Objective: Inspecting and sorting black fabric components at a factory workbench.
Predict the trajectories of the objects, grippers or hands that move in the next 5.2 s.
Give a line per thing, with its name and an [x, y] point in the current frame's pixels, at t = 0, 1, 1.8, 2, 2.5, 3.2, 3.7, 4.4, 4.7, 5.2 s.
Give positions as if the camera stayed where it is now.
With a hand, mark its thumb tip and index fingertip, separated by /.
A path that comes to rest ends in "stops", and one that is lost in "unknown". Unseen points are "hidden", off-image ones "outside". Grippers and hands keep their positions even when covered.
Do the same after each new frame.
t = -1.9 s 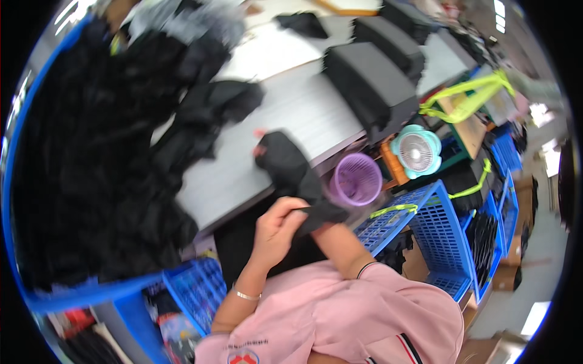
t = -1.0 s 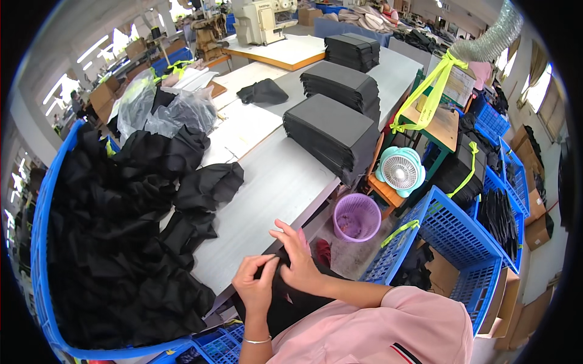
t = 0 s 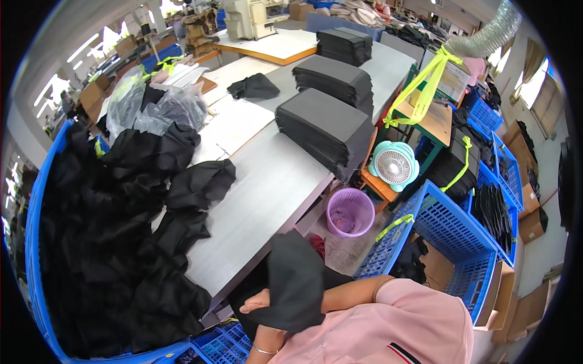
black fabric sleeve with loop: [293, 282] [246, 298] [234, 265] [243, 268] [232, 231] [242, 219] [238, 218] [236, 210] [235, 207] [233, 204]
left hand: [271, 285]/[276, 275] [251, 278]/[251, 264] [246, 273]/[239, 256] [261, 276]/[256, 260] [233, 265]/[237, 252] [229, 228]/[235, 224] [242, 231]/[238, 224] [238, 239]/[224, 236] [226, 247]/[211, 235] [241, 208]/[234, 200]
right hand: [258, 316]/[258, 317] [258, 264]/[268, 261] [262, 241]/[266, 211] [261, 242]/[256, 220] [261, 196]/[261, 190] [256, 229]/[255, 217] [253, 213]/[254, 217] [264, 219]/[271, 205] [272, 208]/[271, 192] [274, 192]/[274, 176]

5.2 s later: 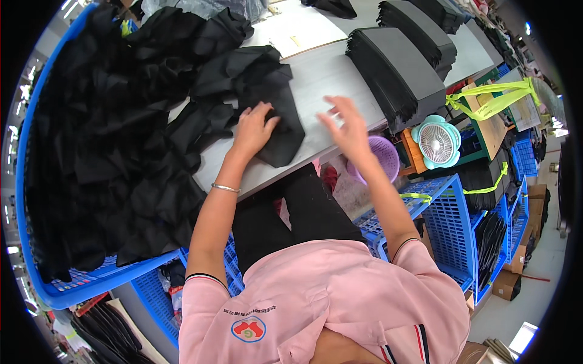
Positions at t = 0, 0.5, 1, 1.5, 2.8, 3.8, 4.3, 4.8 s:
black fabric sleeve with loop: [271, 111] [270, 117] [270, 117] [270, 117] [286, 111] [304, 134] [294, 142] [299, 136]
dark gray stiff insert panel: [405, 61] [403, 55] [345, 153] [310, 197] [306, 160] hidden hidden hidden
left hand: [278, 118]/[272, 106] [293, 137]/[281, 116] [320, 168]/[351, 174] [309, 189]/[322, 164] [292, 172]/[301, 167] [293, 176]/[285, 144] [296, 183]/[288, 154] [289, 193]/[276, 161]
right hand: [323, 115]/[330, 98] [406, 67]/[408, 65] [335, 192]/[340, 190] [338, 217]/[341, 210] [302, 184]/[303, 165] [316, 133]/[305, 127] [311, 137]/[299, 133] [311, 137]/[303, 127]

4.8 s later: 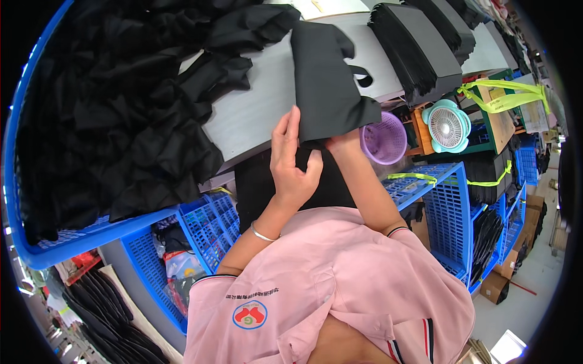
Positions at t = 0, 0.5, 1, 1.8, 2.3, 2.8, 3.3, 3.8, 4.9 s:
black fabric sleeve with loop: [326, 84] [299, 90] [301, 82] [310, 88] [306, 136] [313, 151] [308, 152] [302, 144] [293, 163]
left hand: [306, 147]/[298, 109] [284, 153]/[289, 140] [312, 149]/[314, 143] [284, 163]/[278, 163] [284, 146]/[280, 128] [291, 161]/[289, 140] [289, 145]/[300, 143] [271, 134]/[289, 128] [278, 162]/[282, 156]
right hand: [332, 93]/[323, 84] [309, 137]/[304, 133] [295, 133]/[293, 122] [300, 138]/[304, 133] [337, 167]/[332, 166] [337, 134]/[332, 138] [324, 138]/[315, 134] [313, 128]/[307, 125] [303, 160]/[301, 150]

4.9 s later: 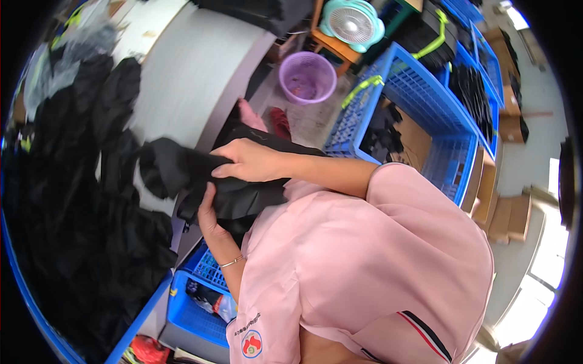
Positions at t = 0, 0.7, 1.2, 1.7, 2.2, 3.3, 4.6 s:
black fabric sleeve with loop: [210, 182] [318, 132] [416, 96] hidden hidden hidden hidden
black fabric sleeve with loop: [120, 91] [120, 91] [120, 91] [120, 91] [127, 94] [172, 113] [208, 125]
left hand: [211, 184]/[215, 174] [266, 165]/[262, 148] [226, 174]/[223, 163] [148, 164]/[125, 162] [143, 174]/[129, 172] [163, 141]/[159, 140] [162, 118]/[165, 112]
right hand: [218, 171]/[215, 162] [334, 118]/[329, 107] [435, 91]/[440, 91] [224, 121]/[216, 116] [137, 105]/[130, 101] [188, 147]/[178, 145] [178, 132]/[168, 121]

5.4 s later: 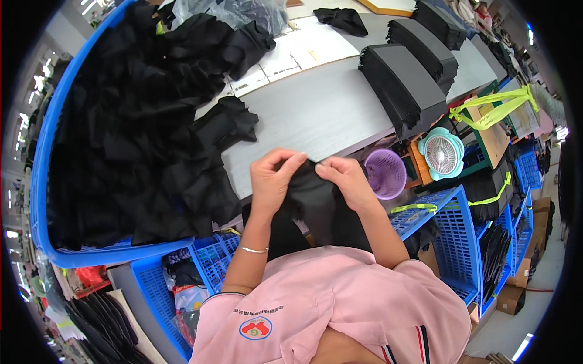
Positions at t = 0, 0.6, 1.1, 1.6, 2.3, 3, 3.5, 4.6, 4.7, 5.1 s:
black fabric sleeve with loop: [314, 200] [328, 225] [273, 212] [276, 218] [271, 216] [275, 213] [285, 209] [282, 149] [292, 135] [310, 149]
left hand: [303, 157]/[305, 161] [312, 213]/[315, 198] [264, 151]/[272, 143] [294, 173]/[297, 164] [283, 177]/[288, 172] [283, 198]/[291, 194] [270, 207]/[280, 201] [272, 181]/[280, 168] [284, 177]/[287, 164] [267, 153]/[260, 144]
right hand: [317, 167]/[315, 174] [269, 207]/[274, 211] [313, 193]/[322, 171] [310, 186]/[306, 177] [311, 201]/[311, 191] [340, 192]/[330, 192] [337, 181]/[326, 174] [331, 125]/[332, 125] [325, 101]/[326, 94] [340, 160]/[353, 148]

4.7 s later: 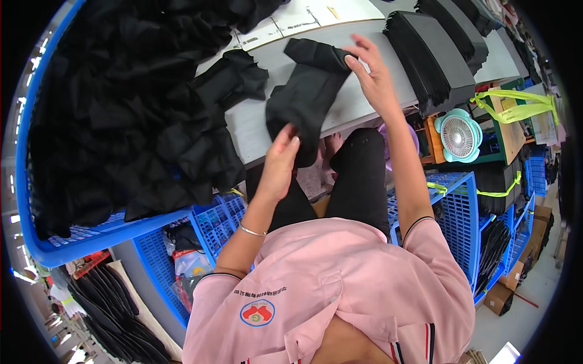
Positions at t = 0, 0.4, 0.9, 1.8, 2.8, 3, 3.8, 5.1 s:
black fabric sleeve with loop: [307, 96] [326, 112] [326, 99] [320, 102] [296, 63] [300, 67] stops
dark gray stiff insert panel: [442, 48] [442, 48] [442, 48] [442, 48] [442, 48] [442, 48] [433, 41] [336, 155]
left hand: [295, 141]/[298, 126] [277, 113]/[269, 102] [294, 98]/[295, 85] [307, 118]/[306, 102] [264, 98]/[255, 80] [273, 101]/[254, 82] [349, 154]/[352, 148] [348, 161]/[354, 146]
right hand: [349, 61]/[350, 54] [358, 127]/[374, 117] [367, 97]/[374, 89] [357, 103]/[334, 97] [336, 96]/[343, 93] [368, 86]/[382, 69] [439, 60]/[442, 61] [367, 195]/[370, 195]

